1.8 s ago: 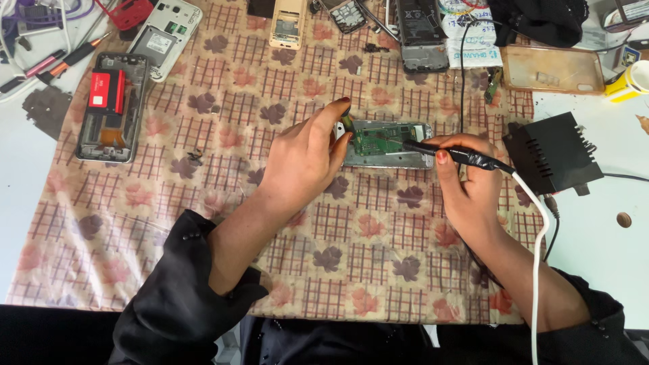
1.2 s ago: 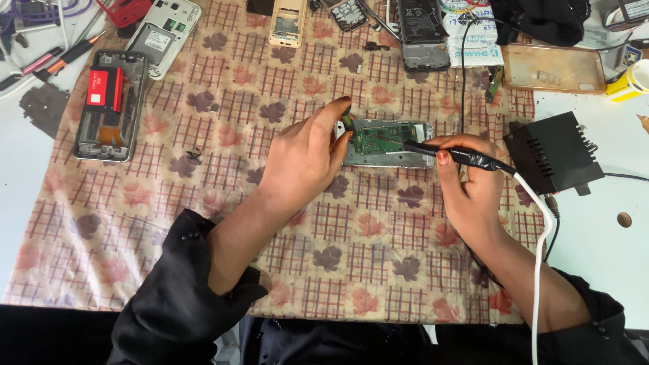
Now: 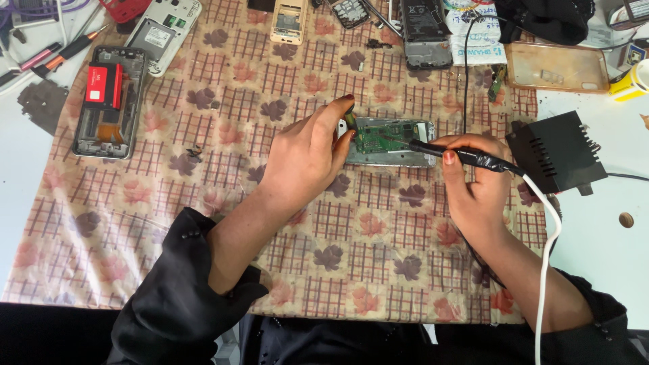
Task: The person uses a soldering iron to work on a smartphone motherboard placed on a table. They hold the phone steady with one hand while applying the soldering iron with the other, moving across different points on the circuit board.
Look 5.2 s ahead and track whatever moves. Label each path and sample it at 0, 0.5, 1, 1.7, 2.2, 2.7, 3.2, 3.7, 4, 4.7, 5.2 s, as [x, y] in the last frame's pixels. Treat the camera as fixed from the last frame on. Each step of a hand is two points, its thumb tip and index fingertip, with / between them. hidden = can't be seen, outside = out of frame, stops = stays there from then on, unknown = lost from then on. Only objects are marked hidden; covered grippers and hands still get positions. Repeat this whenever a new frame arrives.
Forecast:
black soldering iron with white cord: [465, 155] [465, 154] [466, 153] [461, 163] [457, 168] stops
right hand: [445, 152]/[454, 147] [445, 150]/[455, 144] [449, 147]/[456, 145] [443, 158]/[450, 153] [435, 162]/[438, 155] [434, 162]/[440, 157] [433, 164]/[437, 157] [430, 162]/[439, 157] [431, 164]/[435, 157] [431, 163]/[438, 158] [431, 161]/[441, 155]

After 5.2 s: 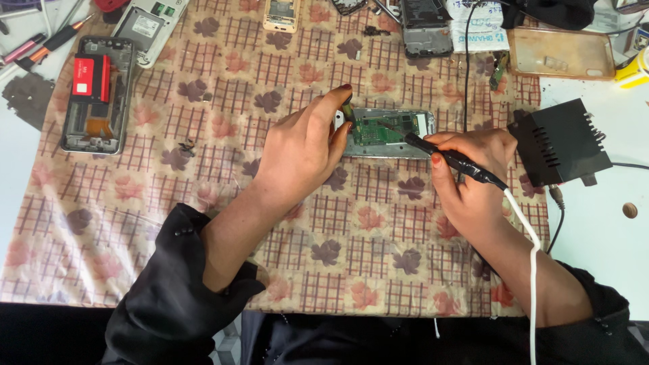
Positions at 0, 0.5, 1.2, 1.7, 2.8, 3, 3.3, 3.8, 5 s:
left hand: [345, 123]/[337, 87] [344, 121]/[339, 86] [345, 122]/[340, 86] [344, 121]/[339, 88] [347, 128]/[350, 98] [348, 128]/[350, 98] [348, 128]/[351, 99] [349, 132]/[352, 100] [349, 132]/[356, 104]

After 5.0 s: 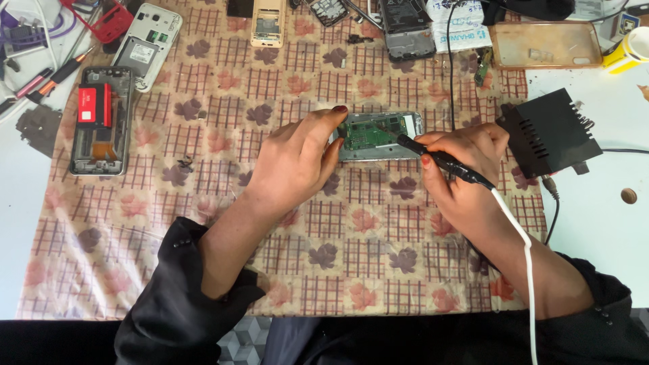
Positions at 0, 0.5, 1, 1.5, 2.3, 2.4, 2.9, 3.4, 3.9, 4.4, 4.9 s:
black soldering iron with white cord: [443, 160] [442, 160] [441, 159] [453, 148] [450, 153] stops
right hand: [423, 155]/[433, 147] [422, 154]/[431, 147] [422, 154]/[431, 148] [432, 144]/[438, 139] [429, 148]/[434, 141] stops

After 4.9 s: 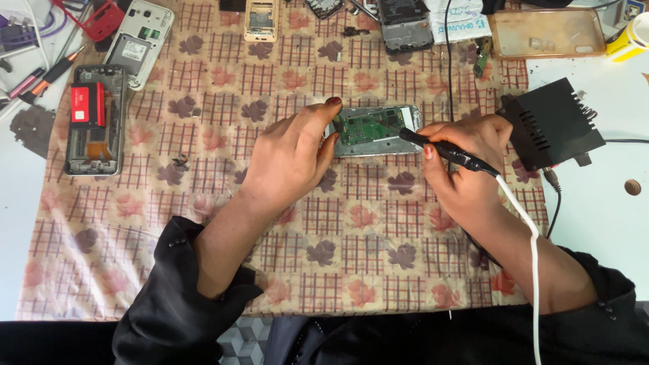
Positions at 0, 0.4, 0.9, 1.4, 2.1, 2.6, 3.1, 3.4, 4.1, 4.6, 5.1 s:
black soldering iron with white cord: [447, 150] [447, 153] [452, 153] [449, 152] [447, 156] [474, 117] [476, 113] [476, 114] [478, 111] [472, 120] [474, 116]
right hand: [427, 144]/[434, 138] [429, 147]/[437, 142] [432, 146]/[441, 142] [428, 144]/[439, 140] [429, 148]/[437, 145] [465, 115]/[470, 114] [471, 112]/[475, 115] [468, 111]/[473, 114] [470, 112]/[475, 115] [461, 113]/[464, 119] [465, 116]/[470, 115]

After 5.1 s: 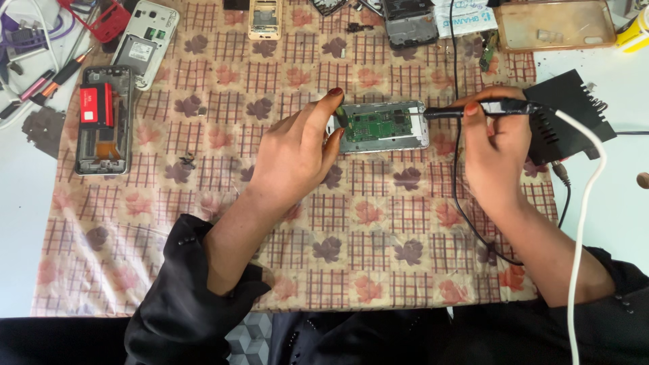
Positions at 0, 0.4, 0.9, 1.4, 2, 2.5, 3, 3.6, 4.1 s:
black soldering iron with white cord: [480, 108] [479, 110] [456, 148] [482, 108] [465, 133] [455, 145] [466, 131] [449, 155] [476, 111]
right hand: [471, 109]/[475, 108] [470, 106]/[475, 111] [435, 142]/[445, 139] [472, 105]/[478, 108] [447, 131]/[449, 127] [436, 142]/[441, 136] [448, 125]/[457, 126] [429, 149]/[439, 145] [467, 109]/[472, 110]

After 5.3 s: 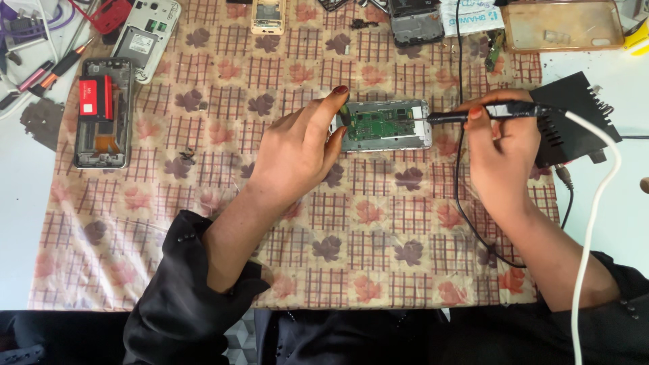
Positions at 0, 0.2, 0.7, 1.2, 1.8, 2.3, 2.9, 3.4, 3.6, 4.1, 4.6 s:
black soldering iron with white cord: [483, 113] [489, 106] [486, 127] [475, 135] [469, 138] [484, 114] [488, 119] [469, 140] [462, 150] [459, 154] [483, 125]
right hand: [475, 110]/[480, 110] [481, 102]/[486, 107] [474, 125]/[485, 118] [455, 127]/[465, 129] [450, 131]/[461, 129] [471, 114]/[480, 110] [478, 120]/[489, 116] [451, 136]/[460, 130] [444, 148]/[453, 141] [438, 150]/[450, 145] [471, 125]/[479, 121]

